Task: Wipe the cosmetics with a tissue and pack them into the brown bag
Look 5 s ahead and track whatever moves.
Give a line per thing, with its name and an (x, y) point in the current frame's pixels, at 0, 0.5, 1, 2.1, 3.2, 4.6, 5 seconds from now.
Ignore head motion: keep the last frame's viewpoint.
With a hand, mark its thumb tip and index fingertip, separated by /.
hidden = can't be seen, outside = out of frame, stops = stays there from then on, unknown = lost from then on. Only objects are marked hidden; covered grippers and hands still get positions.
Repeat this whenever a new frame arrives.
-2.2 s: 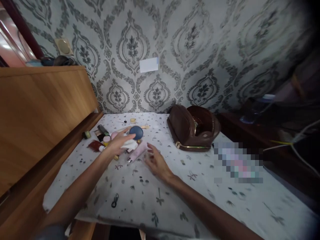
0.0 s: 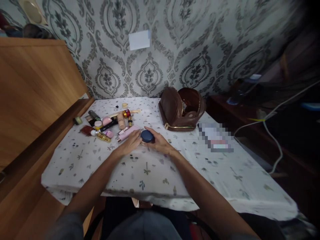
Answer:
left hand: (142, 139)/(145, 133) (138, 136)/(143, 132) (136, 134)/(141, 129) (137, 135)/(142, 128) (139, 137)/(143, 129) (137, 135)/(139, 128) (137, 134)/(138, 127)

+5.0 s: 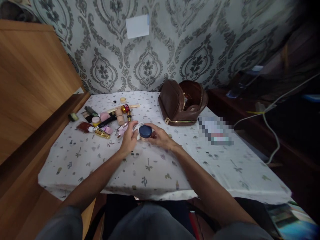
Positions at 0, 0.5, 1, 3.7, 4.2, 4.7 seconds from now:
beige jar with a blue lid: (145, 132) (144, 137) (143, 129) hidden (184, 88) (184, 88)
crumpled white tissue: (138, 130) (139, 128) (138, 139) hidden hidden (144, 136)
left hand: (138, 130)/(139, 122) (142, 126)/(145, 126) (136, 125)/(146, 129) unknown
right hand: (144, 139)/(144, 125) (141, 141)/(141, 131) (140, 136)/(147, 123) unknown

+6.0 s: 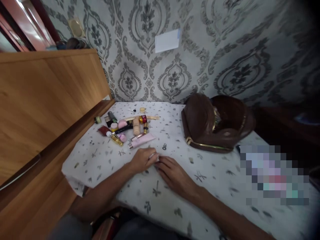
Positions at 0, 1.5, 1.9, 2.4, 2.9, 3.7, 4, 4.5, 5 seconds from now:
crumpled white tissue: (156, 158) (153, 153) (139, 128) hidden hidden (149, 139) (142, 136) (144, 142) (142, 141)
slim white tube with a black cap: (134, 112) (134, 112) (134, 112) (134, 112) (141, 121) (157, 142) (160, 142) (158, 146) (158, 149)
left hand: (158, 154)/(152, 160) (155, 148)/(149, 156) (142, 124)/(140, 130) (133, 111)/(136, 108) (136, 110)/(137, 110) (151, 130)/(153, 131) (143, 128)/(145, 128) (148, 137)/(148, 140) (146, 137)/(146, 138)
right hand: (159, 170)/(154, 168) (159, 155)/(154, 156) (159, 155)/(155, 157) (161, 155)/(156, 156) (161, 156)/(156, 156) (168, 144)/(163, 141) (166, 147)/(164, 148) (163, 149)/(161, 148) (158, 153)/(160, 154)

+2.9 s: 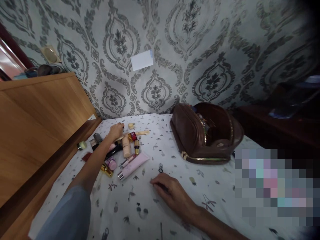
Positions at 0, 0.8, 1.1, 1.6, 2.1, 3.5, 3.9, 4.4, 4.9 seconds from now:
crumpled white tissue: hidden (138, 165) (131, 163) (134, 170) (132, 169) (135, 175) (134, 173) (135, 176) (137, 175)
slim white tube with a black cap: (130, 140) (151, 163) (153, 164) (152, 169) (151, 173) (152, 173) (152, 172) (152, 175) (153, 171)
left hand: (122, 128)/(124, 128) (139, 155)/(142, 154) (130, 154)/(133, 151) (137, 163)/(139, 166) (135, 162)/(136, 163) (137, 163)/(135, 170) (136, 165)/(139, 162) (136, 163)/(134, 171) (136, 164)/(139, 163)
right hand: (156, 184)/(150, 185) (161, 169)/(156, 163) (159, 174)/(157, 173) (156, 176)/(154, 173) (151, 184)/(155, 182) (153, 184)/(156, 180) (154, 182)/(156, 179) (153, 185)/(155, 181) (155, 181)/(157, 177)

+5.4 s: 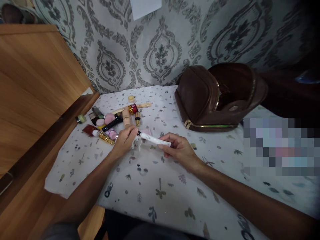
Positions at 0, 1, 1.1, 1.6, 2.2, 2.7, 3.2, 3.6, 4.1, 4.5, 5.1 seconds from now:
crumpled white tissue: (137, 143) (136, 145) (136, 144) (138, 143) (139, 143) (143, 142) (138, 144) (137, 141) (132, 137) (146, 154) (153, 155)
slim white tube with a black cap: (154, 139) (155, 138) (155, 139) (155, 139) (155, 137) (156, 140) (156, 143) (156, 140) (153, 142) (150, 143) (152, 151)
left hand: (137, 128)/(134, 136) (140, 131)/(142, 130) (140, 130)/(140, 135) (140, 131)/(141, 134) (139, 131)/(141, 128) (145, 141)/(150, 137) (143, 135)/(142, 140) (141, 133)/(141, 132) (139, 133)/(139, 134) (153, 140)/(154, 140) (154, 157)/(149, 153)
right hand: (156, 145)/(159, 144) (157, 144)/(159, 143) (157, 144)/(158, 143) (158, 144)/(159, 144) (160, 140)/(162, 142) (161, 141)/(162, 144) (159, 144)/(159, 144) (161, 141)/(162, 143) (159, 143)/(162, 147) (154, 150)/(157, 153) (159, 148)/(158, 146)

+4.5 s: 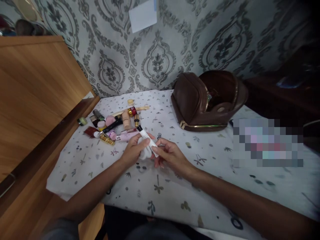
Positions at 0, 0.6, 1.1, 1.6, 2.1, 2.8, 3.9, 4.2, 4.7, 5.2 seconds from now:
crumpled white tissue: (145, 151) (152, 152) (156, 153) (142, 151) (145, 152) (166, 158) (189, 156) stops
slim white tube with a black cap: (148, 141) (150, 149) (159, 149) (152, 149) (157, 146) (176, 134) (216, 123) (216, 121) (269, 62) hidden
left hand: (151, 137)/(152, 139) (152, 154)/(148, 152) (165, 157)/(161, 146) (153, 153)/(148, 152) (154, 150)/(149, 150) (177, 147)/(168, 151) (197, 145)/(188, 153) stops
right hand: (151, 147)/(155, 151) (156, 145)/(156, 144) (157, 150)/(163, 149) (162, 148)/(161, 145) (169, 141)/(172, 144) (179, 142)/(172, 143) (214, 134)/(212, 130) (213, 133)/(219, 129) (275, 71)/(264, 75) unknown

